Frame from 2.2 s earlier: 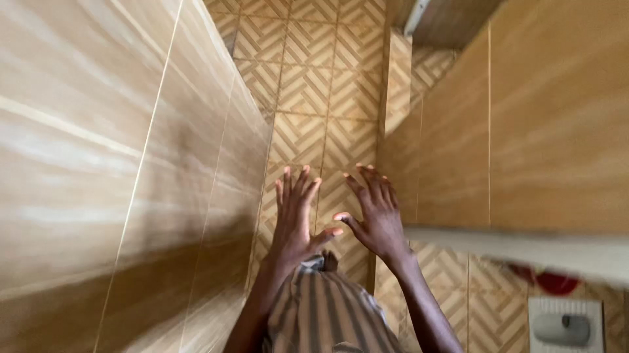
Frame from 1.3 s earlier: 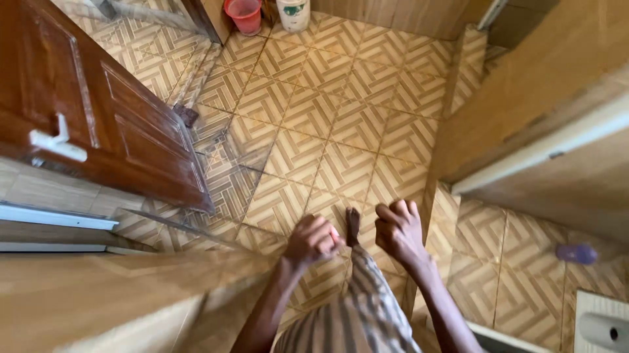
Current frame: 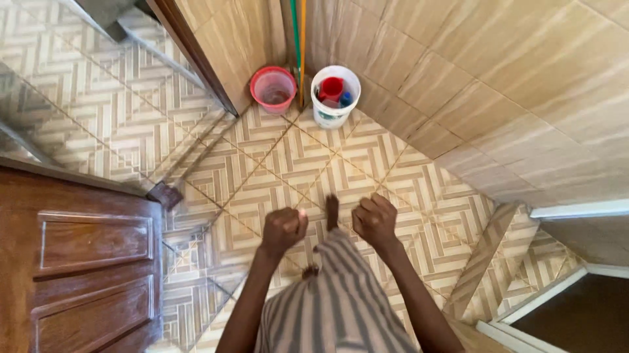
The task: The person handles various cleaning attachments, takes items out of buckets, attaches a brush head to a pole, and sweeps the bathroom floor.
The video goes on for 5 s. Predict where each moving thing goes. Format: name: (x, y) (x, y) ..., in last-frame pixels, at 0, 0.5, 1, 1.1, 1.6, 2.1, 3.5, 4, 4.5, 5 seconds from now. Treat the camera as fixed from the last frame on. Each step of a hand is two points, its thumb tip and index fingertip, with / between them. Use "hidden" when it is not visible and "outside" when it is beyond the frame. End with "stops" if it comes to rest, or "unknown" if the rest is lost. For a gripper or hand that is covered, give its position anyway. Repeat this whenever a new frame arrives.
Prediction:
grey floor squeegee with yellow handle: (303, 47) (303, 47) (303, 47) (303, 47) (303, 47) (303, 47) outside outside outside outside
left hand: (306, 208)/(298, 222) (315, 57)/(309, 60) outside outside outside outside outside outside outside outside
right hand: (358, 208)/(362, 218) (332, 57)/(339, 58) outside outside outside outside outside outside outside outside

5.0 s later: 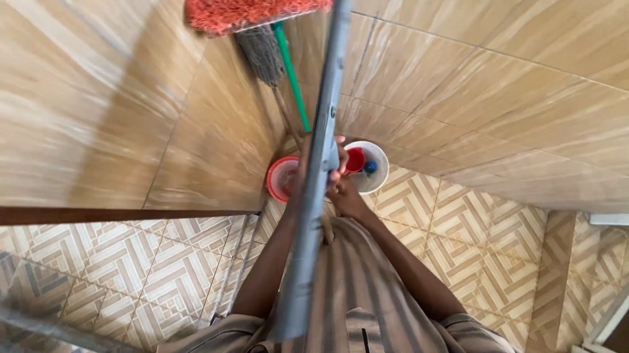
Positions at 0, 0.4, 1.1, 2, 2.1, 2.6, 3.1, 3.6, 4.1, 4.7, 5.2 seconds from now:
grey floor squeegee with yellow handle: (322, 162) (359, 166) (492, 229) outside outside outside outside outside outside outside outside
left hand: (338, 155)/(339, 136) (402, 205)/(425, 156) (561, 249)/(549, 234) outside outside outside outside outside outside outside outside
right hand: (327, 193)/(322, 181) (352, 201)/(351, 195) (518, 241)/(550, 213) outside outside outside outside outside outside outside outside

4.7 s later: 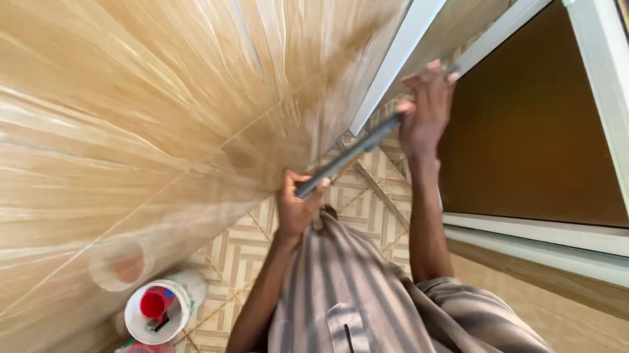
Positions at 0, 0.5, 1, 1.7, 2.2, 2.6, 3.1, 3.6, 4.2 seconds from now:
grey floor squeegee with yellow handle: (371, 140) (401, 126) (396, 112) (394, 121) (383, 121) (386, 112) (387, 113) (372, 119) (353, 82)
left hand: (326, 179)/(307, 177) (334, 177)/(315, 174) (328, 165)/(314, 160) (344, 166)/(322, 165) (348, 172)/(339, 154) (340, 157)/(332, 143) (339, 158)/(325, 141) (305, 163)/(299, 161) (289, 125)/(285, 122)
right hand: (393, 100)/(402, 80) (348, 173)/(346, 138) (335, 155)/(340, 121) (451, 60)/(445, 43) (423, 69)/(445, 53) (452, 67)/(449, 46) (318, 136)/(336, 141) (425, 63)/(429, 64) (349, 114)/(355, 106)

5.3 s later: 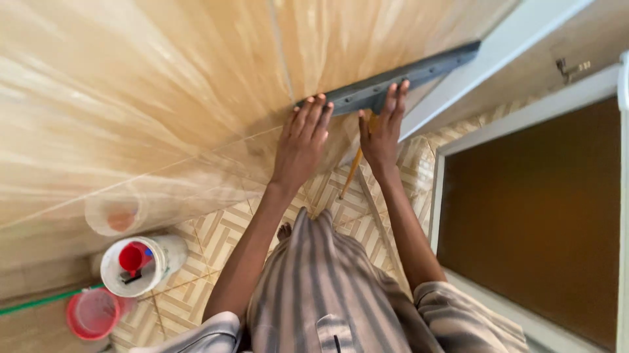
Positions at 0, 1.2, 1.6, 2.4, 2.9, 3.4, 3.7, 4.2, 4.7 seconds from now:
grey floor squeegee with yellow handle: (378, 96) hidden hidden hidden outside stops
orange-bristled broom with green handle: (39, 302) (39, 302) (39, 302) (9, 267) (69, 306) outside (72, 338) (122, 336) (130, 334)
left hand: (326, 133)/(326, 104) outside outside outside outside outside outside outside outside
right hand: (361, 110)/(393, 85) outside outside outside outside outside outside outside outside

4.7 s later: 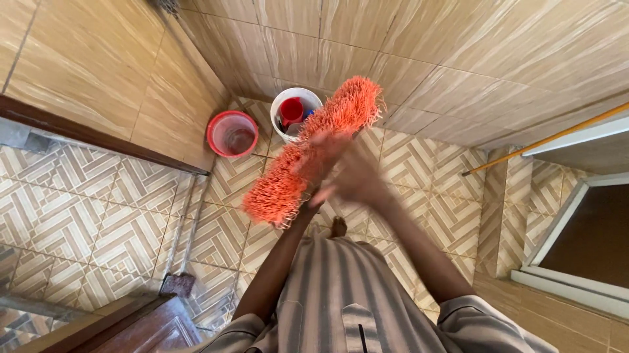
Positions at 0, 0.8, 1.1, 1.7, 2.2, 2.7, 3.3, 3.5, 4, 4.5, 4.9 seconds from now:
orange-bristled broom with green handle: (313, 149) (338, 148) (341, 146) (347, 148) (376, 174) (407, 157) (513, 128) (531, 126) (526, 84) (522, 52) (528, 51)
left hand: (318, 176)/(327, 168) (337, 169)/(339, 156) (341, 170)/(341, 164) (348, 178)/(346, 169) (375, 191)/(369, 175) (462, 183)/(465, 158) (614, 129)/(613, 98) outside outside outside outside
right hand: (316, 199)/(313, 171) (353, 172)/(365, 132) (348, 161)/(341, 160) (331, 196)/(323, 176) (410, 214)/(412, 191) (473, 214)/(473, 180) outside outside outside outside outside

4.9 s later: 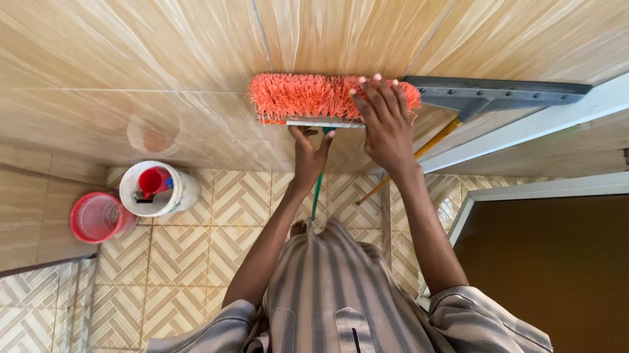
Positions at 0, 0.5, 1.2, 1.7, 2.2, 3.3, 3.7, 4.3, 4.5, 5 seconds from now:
orange-bristled broom with green handle: (332, 101) (338, 100) (317, 187) stops
left hand: (333, 133)/(303, 116) (314, 147)/(304, 139) (117, 251)/(120, 253) outside outside outside outside outside outside outside
right hand: (371, 114)/(354, 92) (339, 136)/(334, 117) (128, 248)/(125, 230) outside outside outside outside outside outside outside

